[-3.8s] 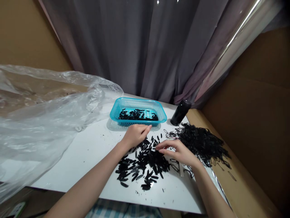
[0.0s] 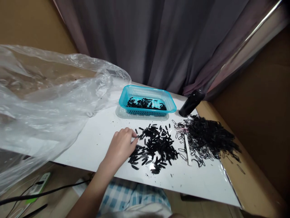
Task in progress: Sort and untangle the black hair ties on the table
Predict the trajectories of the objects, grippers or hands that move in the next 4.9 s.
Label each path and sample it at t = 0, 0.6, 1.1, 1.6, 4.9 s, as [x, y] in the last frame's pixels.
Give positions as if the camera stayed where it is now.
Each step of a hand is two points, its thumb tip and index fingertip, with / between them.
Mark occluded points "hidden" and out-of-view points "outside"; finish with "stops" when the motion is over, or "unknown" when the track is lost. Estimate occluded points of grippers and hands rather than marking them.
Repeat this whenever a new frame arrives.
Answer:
single black hair tie: [137, 137] [149, 150] [148, 156] [149, 159] hidden
left hand: [135, 137]/[136, 138] [145, 152]/[144, 151] [145, 157]/[144, 157] [151, 161]/[147, 167] unknown

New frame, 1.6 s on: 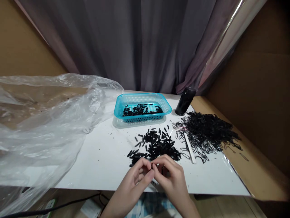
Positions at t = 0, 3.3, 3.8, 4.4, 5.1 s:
right hand: [154, 168]/[151, 169] [126, 186]/[133, 152] unknown

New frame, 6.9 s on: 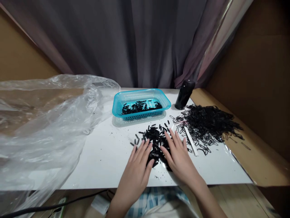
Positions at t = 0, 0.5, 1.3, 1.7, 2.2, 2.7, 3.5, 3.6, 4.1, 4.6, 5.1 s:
pile of short black hair ties: [155, 144] [154, 143] [156, 148] [154, 153] [155, 149] [155, 149] [154, 150] [154, 151] [156, 150] [156, 150] [154, 152]
left hand: [151, 161]/[155, 145] [154, 163]/[155, 146] [150, 158]/[150, 146] [147, 157]/[148, 147] [145, 157]/[148, 157] [145, 157]/[148, 153] [144, 158]/[148, 157] [143, 158]/[147, 156] [148, 160]/[147, 151] [148, 158]/[146, 147] [148, 157]/[146, 147]
right hand: [160, 147]/[163, 133] [158, 162]/[152, 147] [155, 131]/[152, 132] [149, 143]/[149, 143] [157, 137]/[154, 139] [157, 131]/[156, 132] [155, 138]/[149, 136] [154, 141]/[149, 140] [164, 129]/[162, 124] [158, 131]/[155, 131] [148, 141]/[144, 136]

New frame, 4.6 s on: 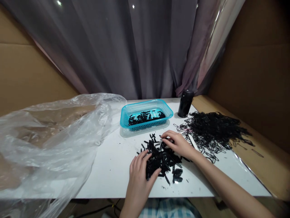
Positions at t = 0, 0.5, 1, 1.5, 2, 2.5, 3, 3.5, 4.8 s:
left hand: [155, 167]/[152, 156] [154, 166]/[152, 156] [159, 171]/[151, 153] [159, 169]/[149, 150] [164, 179]/[152, 150] [161, 174]/[151, 151] [158, 172]/[152, 152] [156, 169]/[151, 152] [157, 139]/[161, 138]
right hand: [163, 140]/[160, 140] [153, 150]/[150, 145] [166, 131]/[164, 134] [180, 123]/[174, 127] [201, 157]/[192, 151] [190, 159]/[185, 153] [192, 155]/[186, 151] [178, 154]/[173, 153] [170, 141]/[162, 140]

